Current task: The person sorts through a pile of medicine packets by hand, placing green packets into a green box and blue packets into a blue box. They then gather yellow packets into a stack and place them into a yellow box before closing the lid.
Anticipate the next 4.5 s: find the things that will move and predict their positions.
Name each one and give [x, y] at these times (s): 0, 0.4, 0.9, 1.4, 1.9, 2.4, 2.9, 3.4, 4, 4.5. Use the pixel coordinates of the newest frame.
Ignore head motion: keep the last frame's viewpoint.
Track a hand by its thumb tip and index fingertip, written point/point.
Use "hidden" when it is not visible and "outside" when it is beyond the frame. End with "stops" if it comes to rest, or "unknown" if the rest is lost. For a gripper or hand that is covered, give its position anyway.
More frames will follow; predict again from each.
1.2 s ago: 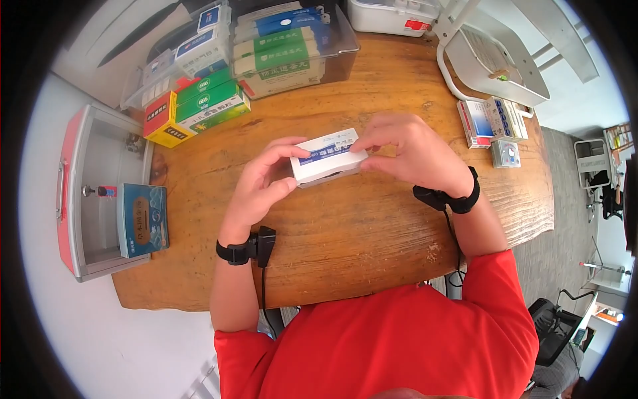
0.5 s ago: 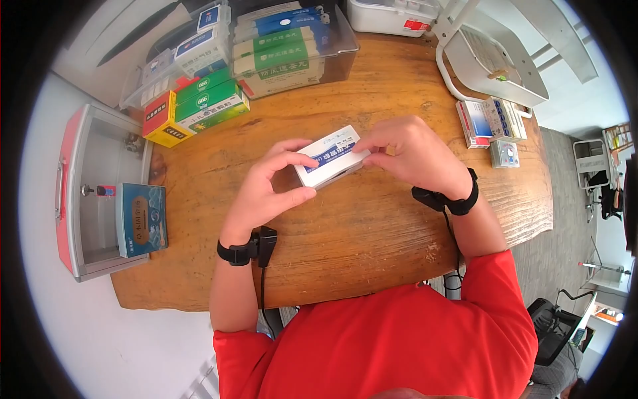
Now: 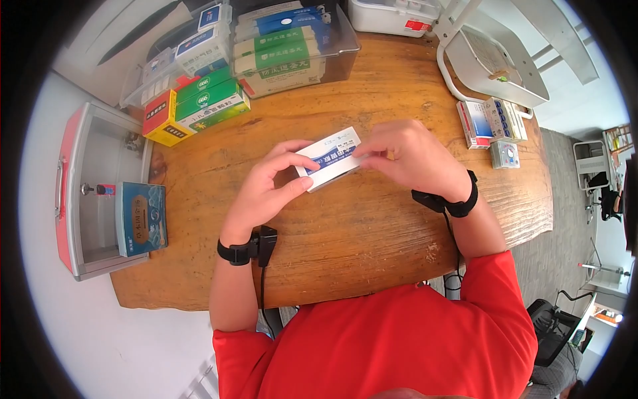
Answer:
white and blue medicine box: [330, 159] [330, 158] [331, 159] [334, 163] [331, 163] [327, 161] [323, 137] [186, 76] [183, 91] [178, 93]
left hand: [309, 184]/[315, 168] [310, 185]/[315, 169] [311, 184]/[315, 169] [311, 184]/[316, 171] [320, 201]/[316, 169] [315, 191]/[313, 168] [288, 170]/[273, 123] [228, 140]/[231, 126] [227, 137]/[230, 124] [226, 136]/[230, 124]
right hand: [368, 163]/[359, 154] [367, 161]/[361, 156] [365, 160]/[361, 152] [358, 179]/[337, 129] [356, 176]/[337, 134] [356, 181]/[335, 134] [350, 158]/[339, 113] [205, 86]/[205, 44] [203, 89]/[197, 63] [198, 93]/[192, 69]

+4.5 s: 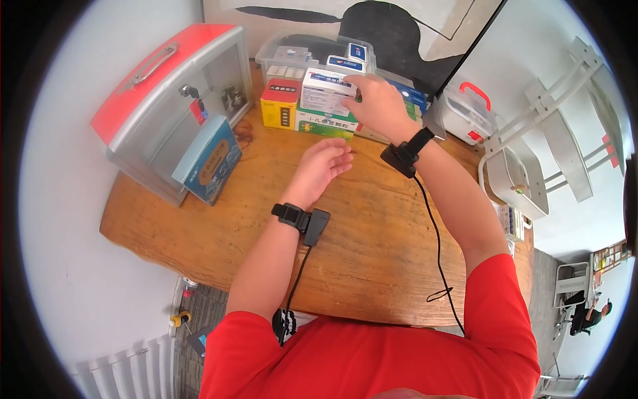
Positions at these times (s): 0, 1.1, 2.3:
white and blue medicine box: [328, 92] [336, 121] [325, 96]
left hand: [339, 148]/[343, 142] [310, 124]/[347, 133] [317, 126]/[340, 145]
right hand: [345, 104]/[349, 84] [350, 134]/[354, 85] [333, 98]/[336, 76]

